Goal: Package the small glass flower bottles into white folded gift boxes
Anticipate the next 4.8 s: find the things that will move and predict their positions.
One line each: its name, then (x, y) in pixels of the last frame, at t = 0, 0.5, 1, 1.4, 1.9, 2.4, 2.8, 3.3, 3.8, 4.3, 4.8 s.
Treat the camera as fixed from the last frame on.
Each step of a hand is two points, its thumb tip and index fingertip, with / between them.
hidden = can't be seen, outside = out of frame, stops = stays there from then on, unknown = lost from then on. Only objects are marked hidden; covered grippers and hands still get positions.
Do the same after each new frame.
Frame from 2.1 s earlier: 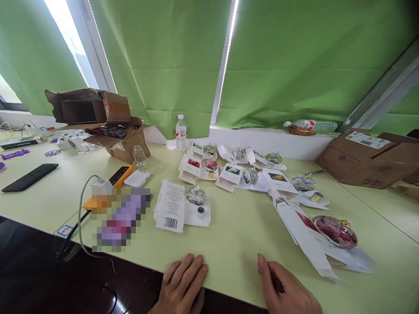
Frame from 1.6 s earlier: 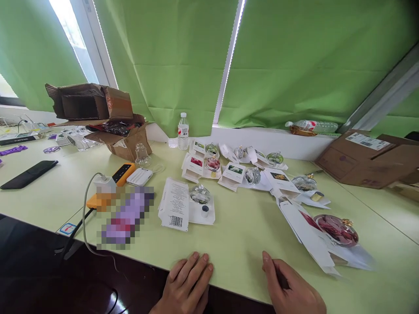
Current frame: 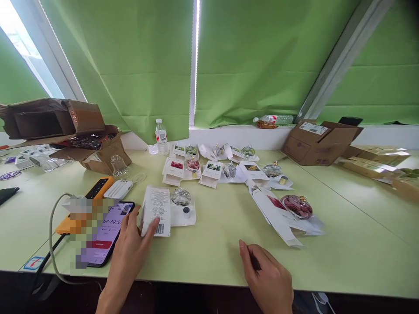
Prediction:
white gift box with white flower picture: (156, 211) (154, 213) (143, 216) (152, 228) (207, 230) (216, 224) (224, 226) (216, 215) (222, 225) (217, 225) (218, 222)
left hand: (155, 218)/(141, 206) (151, 217)/(137, 208) (144, 221)/(131, 214) (154, 239)/(137, 224) (209, 240)/(197, 221) (210, 230)/(207, 219) (216, 233)/(215, 220) (229, 233)/(224, 219) (213, 226)/(214, 221) (215, 229)/(215, 221) (206, 227)/(204, 216)
right hand: (244, 248)/(245, 255) (244, 247)/(245, 257) (244, 248)/(245, 258) (244, 249)/(245, 260) (237, 246)/(228, 236) (237, 230)/(223, 221) (243, 229)/(231, 221) (240, 237)/(232, 216) (244, 229)/(231, 220) (238, 238)/(228, 221) (240, 233)/(230, 219)

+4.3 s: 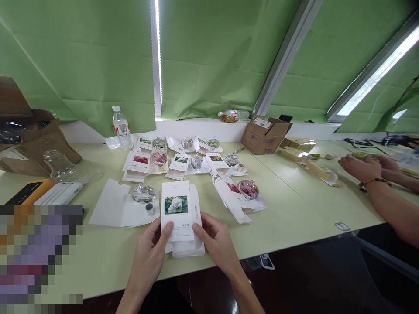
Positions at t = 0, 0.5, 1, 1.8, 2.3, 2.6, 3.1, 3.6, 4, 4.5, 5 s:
left hand: (175, 222)/(177, 213) (166, 222)/(167, 210) (168, 227)/(171, 215) (168, 226)/(169, 212) (170, 226)/(167, 209) (167, 224)/(163, 206) (177, 237)/(171, 208) (174, 232)/(169, 206) (175, 234)/(169, 206) (175, 236)/(171, 209) (186, 260)/(172, 208)
right hand: (196, 226)/(189, 211) (198, 222)/(191, 209) (195, 223)/(193, 214) (198, 221)/(198, 205) (199, 222)/(198, 204) (202, 221)/(198, 200) (205, 217)/(198, 202) (203, 223)/(196, 204) (197, 236)/(194, 210) (198, 233)/(196, 210) (199, 229)/(196, 210)

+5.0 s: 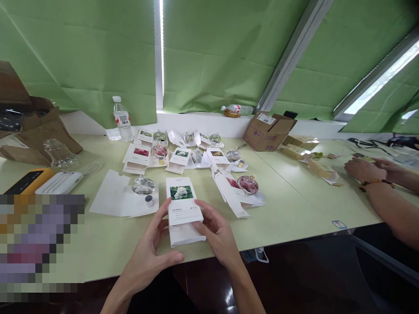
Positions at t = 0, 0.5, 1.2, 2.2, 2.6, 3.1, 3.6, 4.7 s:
white gift box with white flower picture: (184, 208) (179, 205) (179, 206) (182, 202) (180, 203) (177, 201) (181, 201) (183, 202)
left hand: (183, 250)/(171, 200) (177, 228)/(166, 198) (176, 228)/(171, 204) (177, 225)/(174, 203) (176, 225)/(173, 201) (171, 224)/(175, 204) (175, 222)/(176, 203) (176, 225)/(174, 201)
right hand: (197, 221)/(195, 203) (194, 230)/(192, 202) (192, 229)/(191, 204) (195, 223)/(192, 203) (194, 223)/(192, 202) (191, 220)/(191, 200) (194, 220)/(192, 202) (196, 222)/(193, 204)

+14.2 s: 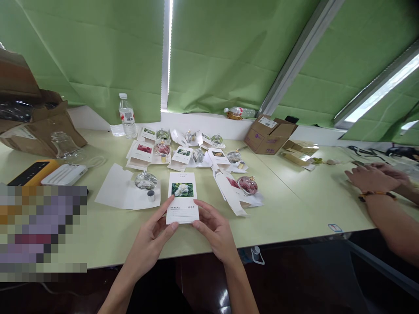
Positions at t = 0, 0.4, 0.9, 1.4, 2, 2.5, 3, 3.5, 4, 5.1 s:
white gift box with white flower picture: (183, 199) (182, 198) (182, 198) (183, 199) (183, 199) (183, 199) (183, 199) (182, 198) (181, 197) (193, 190)
left hand: (177, 222)/(174, 197) (176, 222)/(173, 198) (176, 224)/(173, 200) (177, 223)/(174, 201) (177, 224)/(174, 202) (177, 224)/(175, 202) (178, 225)/(176, 202) (178, 224)/(176, 201) (177, 220)/(166, 193) (183, 233)/(188, 209)
right hand: (196, 222)/(194, 202) (196, 222)/(194, 201) (197, 222)/(195, 202) (195, 223)/(195, 203) (195, 223)/(194, 203) (195, 222)/(194, 201) (196, 221)/(195, 201) (195, 219)/(195, 200) (195, 216)/(193, 200) (200, 212)/(203, 192)

